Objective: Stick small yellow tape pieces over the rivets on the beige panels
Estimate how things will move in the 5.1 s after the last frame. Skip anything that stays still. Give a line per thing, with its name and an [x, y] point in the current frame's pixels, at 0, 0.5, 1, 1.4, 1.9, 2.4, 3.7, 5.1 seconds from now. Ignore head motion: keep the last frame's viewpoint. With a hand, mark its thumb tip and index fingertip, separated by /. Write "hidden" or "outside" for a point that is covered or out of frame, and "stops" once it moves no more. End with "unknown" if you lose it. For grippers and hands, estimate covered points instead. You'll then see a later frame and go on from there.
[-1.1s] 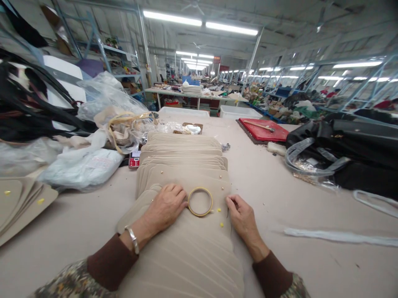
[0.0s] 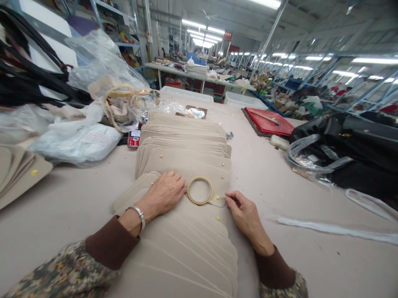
yellow tape roll: [200, 190] [200, 190] [200, 190] [202, 193] [205, 189] [204, 193] [194, 183] [200, 183]
left hand: [185, 189]/[180, 191] [177, 176]/[177, 174] [174, 186]/[175, 184] [203, 198]/[202, 195] [210, 200]/[209, 205] [212, 202]/[210, 209] [203, 195]/[206, 198] [210, 191]/[218, 180]
right hand: [228, 198]/[225, 198] [226, 195]/[225, 190] [226, 198]/[223, 193] [230, 193]/[227, 192] [223, 202]/[217, 197] [220, 203]/[216, 206] [218, 182]/[218, 187] [219, 197]/[217, 200]

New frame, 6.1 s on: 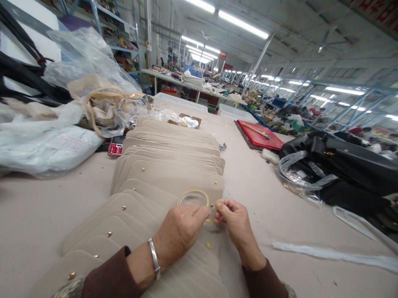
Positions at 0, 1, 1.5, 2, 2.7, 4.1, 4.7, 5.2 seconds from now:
yellow tape roll: [193, 204] [183, 197] [185, 197] [188, 202] [189, 204] [180, 201] [185, 195] [184, 202]
left hand: [203, 214]/[203, 222] [191, 209]/[194, 213] [194, 210]/[197, 215] [203, 214]/[209, 197] [201, 213]/[201, 222] [190, 213]/[192, 218] [195, 209]/[197, 213] [197, 211]/[204, 197]
right hand: [215, 203]/[215, 208] [216, 205]/[216, 209] [209, 210]/[208, 216] [212, 214]/[206, 210] [209, 206]/[209, 211] [211, 209]/[210, 213] [209, 222]/[206, 227] [206, 212]/[201, 208]

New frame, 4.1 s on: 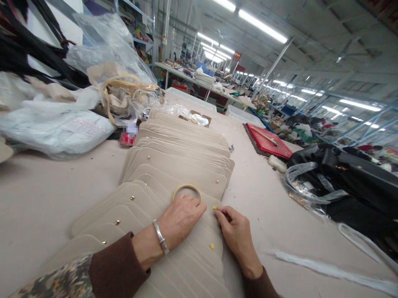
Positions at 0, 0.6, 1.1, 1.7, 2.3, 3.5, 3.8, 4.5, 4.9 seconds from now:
yellow tape roll: [187, 198] [193, 193] [193, 200] [194, 199] [188, 192] [193, 191] [191, 198] [191, 198] [195, 202]
left hand: [196, 212]/[198, 217] [204, 208]/[204, 212] [205, 211]/[214, 197] [206, 210]/[203, 219] [198, 208]/[198, 211] [200, 205]/[203, 210] [205, 209]/[215, 197] [201, 209]/[201, 216] [205, 211]/[205, 217]
right hand: [218, 210]/[215, 214] [214, 222]/[211, 228] [214, 213]/[209, 208] [210, 209]/[209, 214] [212, 208]/[210, 213] [207, 212]/[211, 229] [216, 208]/[211, 204] [212, 211]/[208, 213] [218, 199]/[218, 204]

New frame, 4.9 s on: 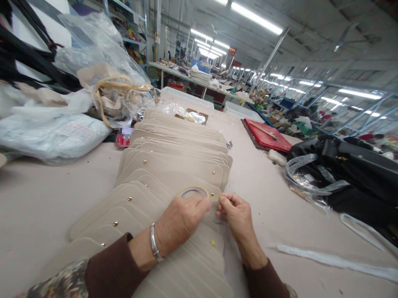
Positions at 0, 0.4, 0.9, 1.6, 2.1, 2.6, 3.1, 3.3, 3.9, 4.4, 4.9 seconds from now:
yellow tape roll: [193, 199] [185, 194] [184, 193] [184, 192] [190, 196] [190, 197] [188, 177] [180, 173] [182, 190] [180, 193] [180, 193]
left hand: [204, 208]/[204, 214] [196, 210]/[196, 214] [196, 208]/[196, 212] [196, 204]/[198, 208] [202, 208]/[213, 190] [200, 204]/[201, 209] [200, 193]/[200, 195] [191, 185]/[192, 188] [193, 202]/[193, 206] [190, 207]/[192, 211] [189, 206]/[191, 211]
right hand: [216, 195]/[217, 200] [212, 201]/[213, 206] [212, 204]/[212, 201] [210, 205]/[208, 210] [214, 207]/[209, 200] [212, 208]/[206, 209] [223, 193]/[222, 196] [221, 195]/[219, 198] [213, 201]/[214, 206] [209, 217]/[208, 223] [212, 219]/[212, 221]

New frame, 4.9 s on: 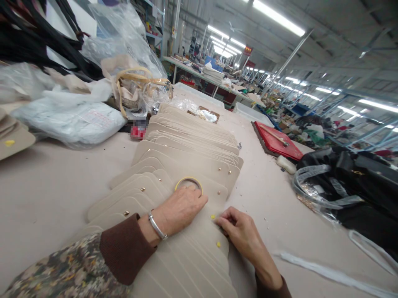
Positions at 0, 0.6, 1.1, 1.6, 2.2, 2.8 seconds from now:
yellow tape roll: [188, 190] [196, 185] [201, 195] [201, 194] [201, 199] [196, 191]
left hand: [196, 203]/[198, 208] [202, 199]/[205, 204] [211, 207]/[222, 193] [209, 210]/[212, 212] [213, 210]/[212, 214] [204, 207]/[206, 210]
right hand: [218, 218]/[218, 220] [214, 216]/[212, 223] [224, 211]/[220, 203] [221, 212]/[215, 216] [227, 202]/[224, 205] [220, 201]/[217, 204]

